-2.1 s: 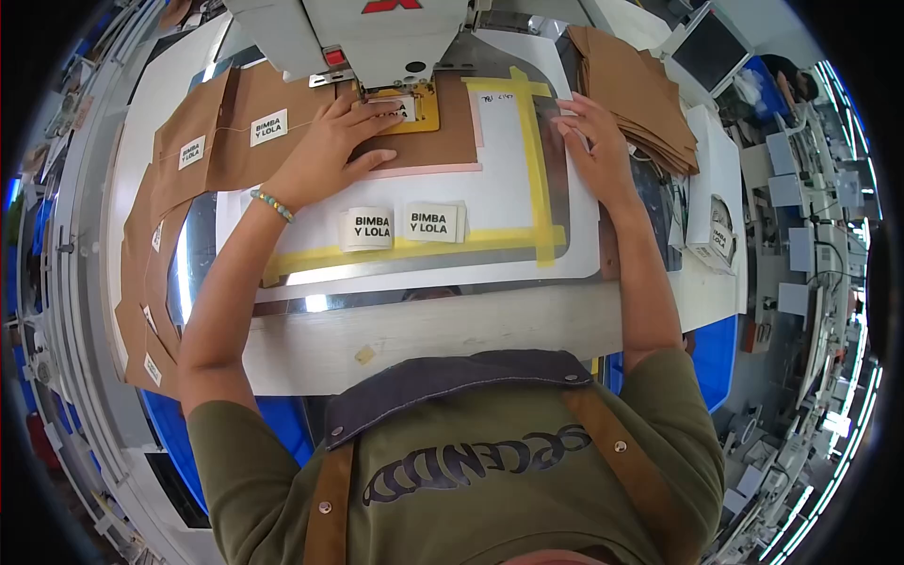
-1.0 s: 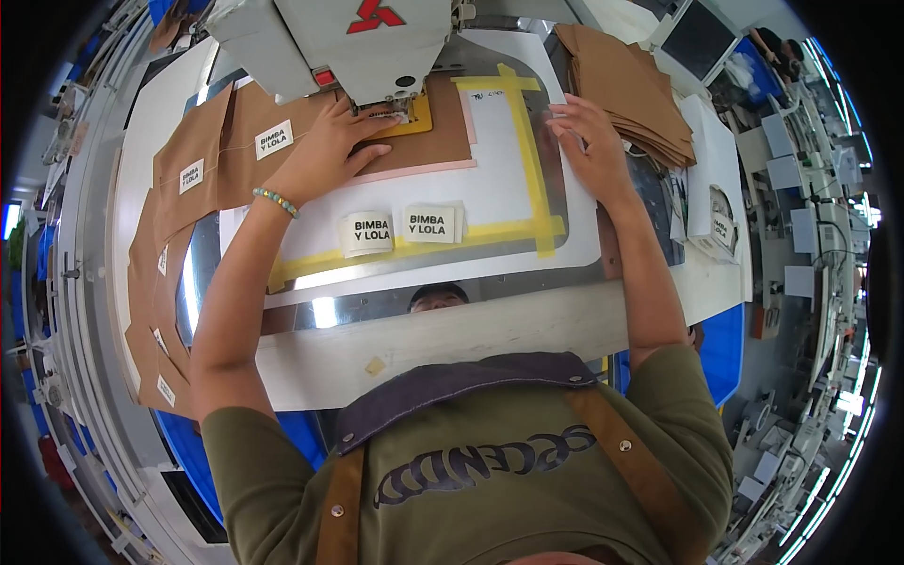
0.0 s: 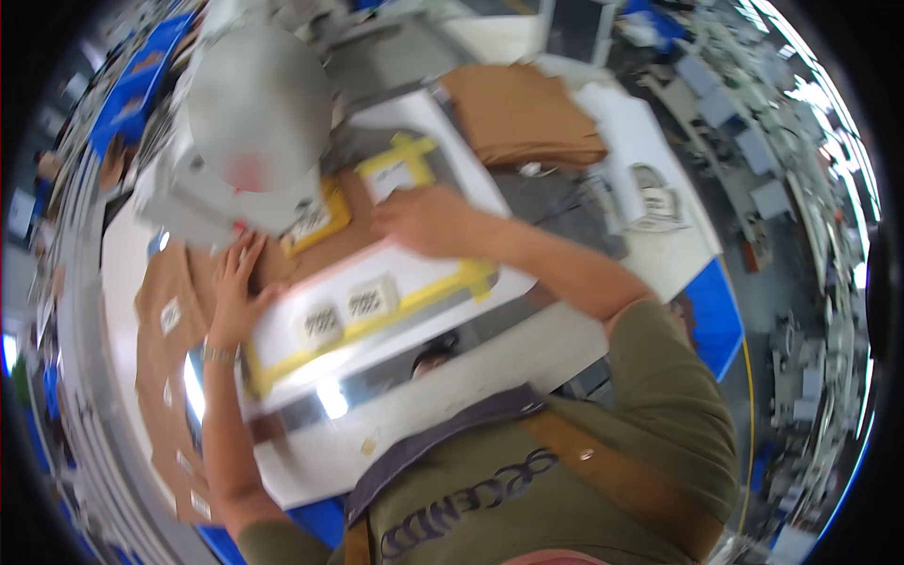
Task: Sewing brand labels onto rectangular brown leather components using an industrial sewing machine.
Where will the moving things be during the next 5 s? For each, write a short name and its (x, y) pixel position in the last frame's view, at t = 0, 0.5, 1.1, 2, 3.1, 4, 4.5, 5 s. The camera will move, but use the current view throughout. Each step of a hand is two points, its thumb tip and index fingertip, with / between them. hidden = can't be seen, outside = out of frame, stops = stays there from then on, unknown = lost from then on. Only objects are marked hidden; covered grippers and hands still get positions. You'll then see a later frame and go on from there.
brown leather panel: (322, 233) (319, 226) (227, 282) (240, 285) stops
brown leather panel: (202, 282) (202, 282) (170, 290) (175, 308) stops
small stack of white brand labels: (370, 301) (370, 301) (370, 301) hidden (399, 311) (383, 314) (372, 315) (403, 308)
stack of white brand labels: (319, 323) (319, 323) (319, 323) hidden (362, 328) (352, 333) (345, 336) (378, 331)
left hand: (278, 290)/(259, 241) (275, 271)/(273, 255) (226, 342)/(223, 310) (375, 389)/(352, 314) (368, 352)/(357, 311) (334, 326)/(335, 281) (346, 336)/(343, 300) (381, 355)/(384, 307)
right hand: (394, 241)/(385, 231) (386, 236)/(394, 227) (416, 236)/(405, 223) (391, 379)/(351, 339) (413, 327)/(397, 307) (386, 324)/(370, 311) (412, 318)/(408, 312) (482, 150)/(480, 141)

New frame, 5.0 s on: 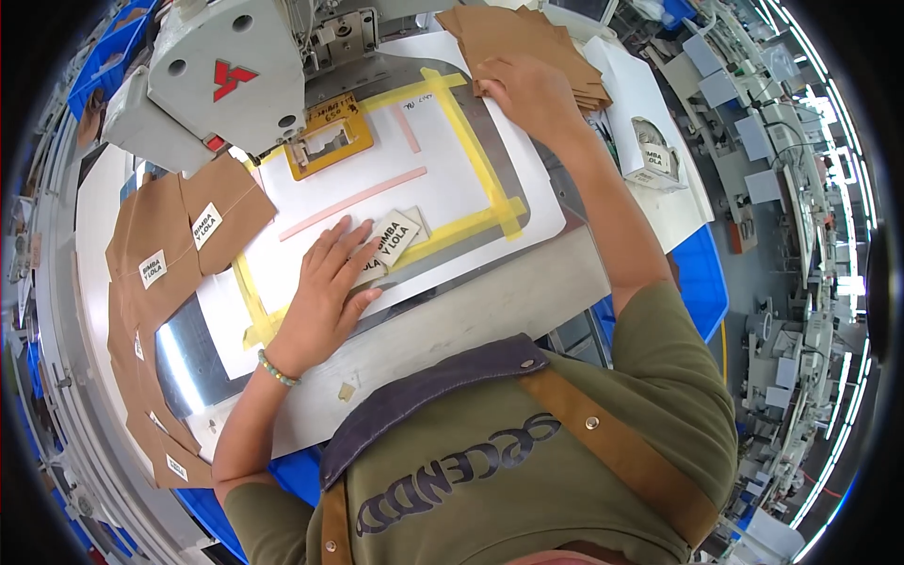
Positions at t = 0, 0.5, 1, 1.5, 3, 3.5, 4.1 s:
brown leather panel: (525, 49) (504, 40) (411, 104) (358, 149) (324, 157) (326, 162) (322, 165)
left hand: (370, 291)/(374, 238) (233, 232)/(208, 194) (346, 210)/(346, 176) (317, 218)/(320, 207) (332, 257)/(311, 215) (329, 256)/(308, 208) (320, 260)/(301, 215)
right hand: (486, 85)/(485, 76) (511, 46)/(509, 47) (404, 174)/(392, 166) (444, 169)/(435, 159) (447, 203)/(423, 161) (443, 198)/(423, 154) unknown

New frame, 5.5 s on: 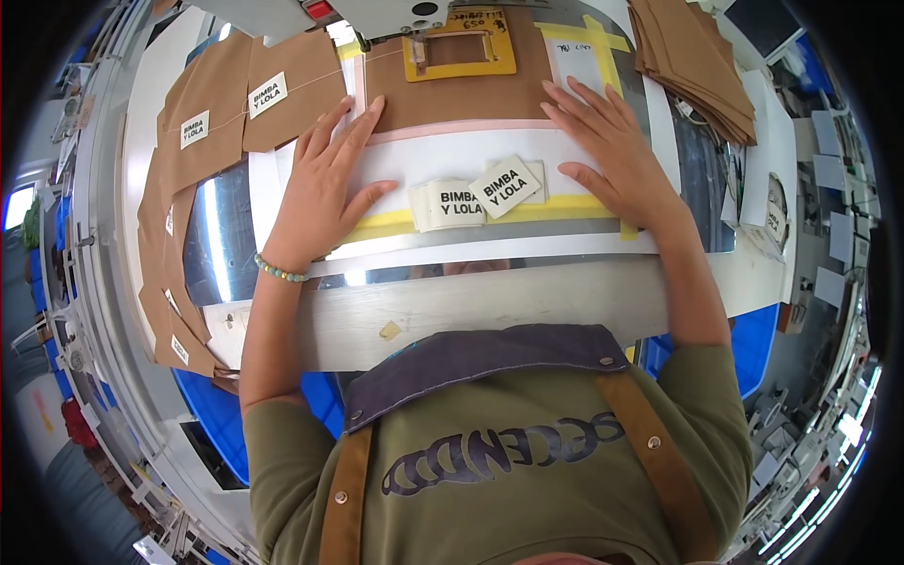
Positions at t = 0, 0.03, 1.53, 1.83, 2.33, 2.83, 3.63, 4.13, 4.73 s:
white BIMBA Y LOLA label: (504, 186) (504, 186) (500, 185) (500, 179) (468, 133) (447, 61) (455, 58) (449, 57) (448, 49)
left hand: (389, 179)/(373, 99) (391, 181)/(376, 100) (424, 235)/(434, 163) (429, 220)/(440, 162) (435, 148)/(445, 128) (412, 119)/(425, 73) (426, 113)/(427, 64) (404, 132)/(415, 89) outside

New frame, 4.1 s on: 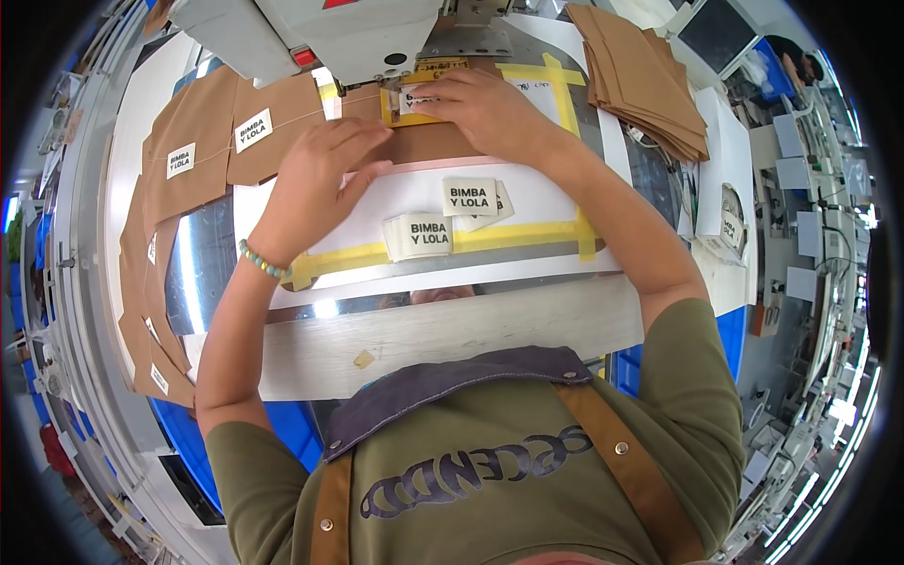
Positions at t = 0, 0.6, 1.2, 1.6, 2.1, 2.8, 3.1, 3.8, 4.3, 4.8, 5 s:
brown leather panel: (271, 124) (271, 124) (271, 124) (271, 124) (271, 124) (271, 124) (271, 124) (271, 124) (271, 124) (222, 105) (226, 116)
brown leather panel: (424, 124) (424, 124) (424, 124) (424, 124) (424, 124) (424, 124) (424, 124) (381, 110) (427, 112) (276, 130) (306, 134)
brown leather panel: (191, 148) (191, 148) (191, 148) (191, 148) (191, 148) (191, 148) (191, 148) (191, 148) (191, 148) (171, 144) (162, 147)
white BIMBA Y LOLA label: (418, 99) (417, 91) (420, 80) (420, 80) (385, 101) (386, 98) (382, 84) (380, 88) (424, 107) (269, 141) (290, 134)
left hand: (376, 171)/(386, 130) (542, 547)/(599, 533) (350, 179)/(361, 124) (372, 146)/(377, 99) (373, 139)/(383, 111) (375, 135)/(390, 107) (375, 127)/(379, 91) (328, 143)/(323, 97) (361, 149)/(367, 130) (218, 190)/(221, 180) (231, 184)/(241, 151)
right hand: (451, 115)/(420, 108) (442, 106)/(417, 95) (503, 99)/(494, 78) (536, 73)/(533, 61) (535, 75)/(530, 65) (722, 533)/(715, 516) outside/(692, 556) (524, 173)/(507, 162) (568, 149)/(556, 132) (622, 115)/(623, 94) (619, 120)/(620, 100)

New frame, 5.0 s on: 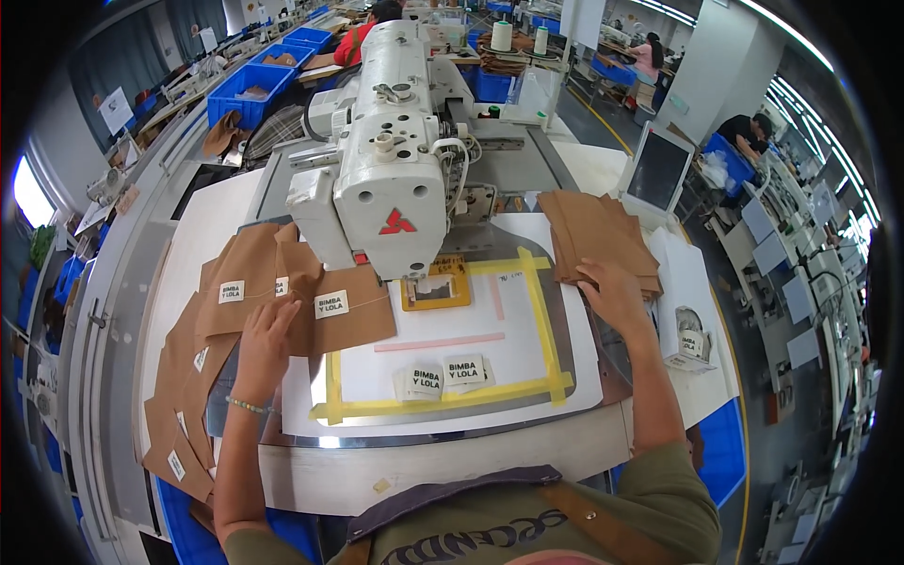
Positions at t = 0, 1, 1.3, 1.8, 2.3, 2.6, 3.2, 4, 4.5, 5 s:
brown leather panel: (294, 280) (224, 308) (231, 323) stops
brown leather panel: (349, 308) (293, 288) (284, 287) (293, 291) stops
brown leather panel: hidden (596, 239) (596, 239) (596, 240) (586, 234) (555, 255) (455, 298) (433, 308) stops
brown leather panel: (240, 282) (191, 357) stops
white BIMBA Y LOLA label: (332, 304) (284, 294) (282, 292) (290, 292) stops
left hand: (281, 331)/(293, 307) (280, 301)/(263, 276) (317, 317)/(311, 288) (336, 323)/(338, 306) (353, 339)/(358, 321) (438, 351)/(448, 322) (385, 333)/(391, 326) (380, 364)/(387, 325) stops
right hand: (583, 285)/(582, 267) (585, 279)/(586, 266) (588, 271)/(586, 263) (587, 267)/(585, 261) (605, 232)/(602, 223) (517, 300)/(513, 295) (504, 357)/(499, 320) (505, 359)/(499, 315) (504, 363)/(493, 317) (504, 361)/(492, 318)

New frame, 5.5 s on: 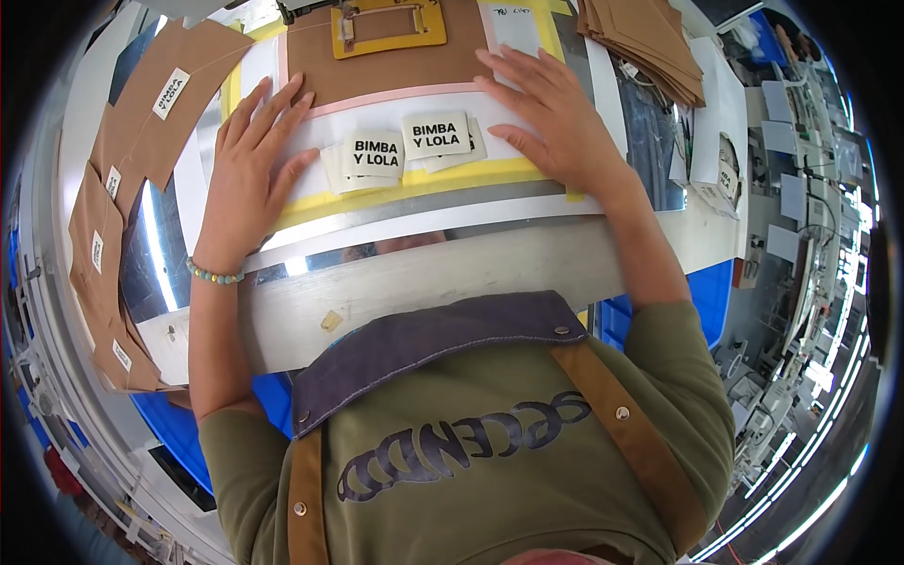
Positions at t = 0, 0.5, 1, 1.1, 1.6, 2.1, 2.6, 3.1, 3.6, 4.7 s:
white BIMBA Y LOLA label: (435, 134) (408, 22) (384, 26) (386, 26) (381, 24) (378, 26) (375, 9) (379, 7) (357, 22) (347, 30)
left hand: (309, 148)/(307, 94) (283, 139)/(290, 86) (347, 93)/(370, 39) (351, 89)/(370, 40) (332, 98)/(341, 53) (543, 537)/(654, 552) (362, 244)/(422, 183) (307, 117)/(320, 56) (335, 88)/(346, 34) (343, 77)/(354, 38)
right hand: (490, 129)/(476, 77) (466, 48)/(464, 42) (424, 60)/(425, 39) (426, 69)/(427, 42) (397, 78)/(384, 41) (393, 72)/(380, 38) (386, 55)/(376, 17) (527, 33)/(525, 4) (552, 17)/outside (553, 24)/(551, 10)

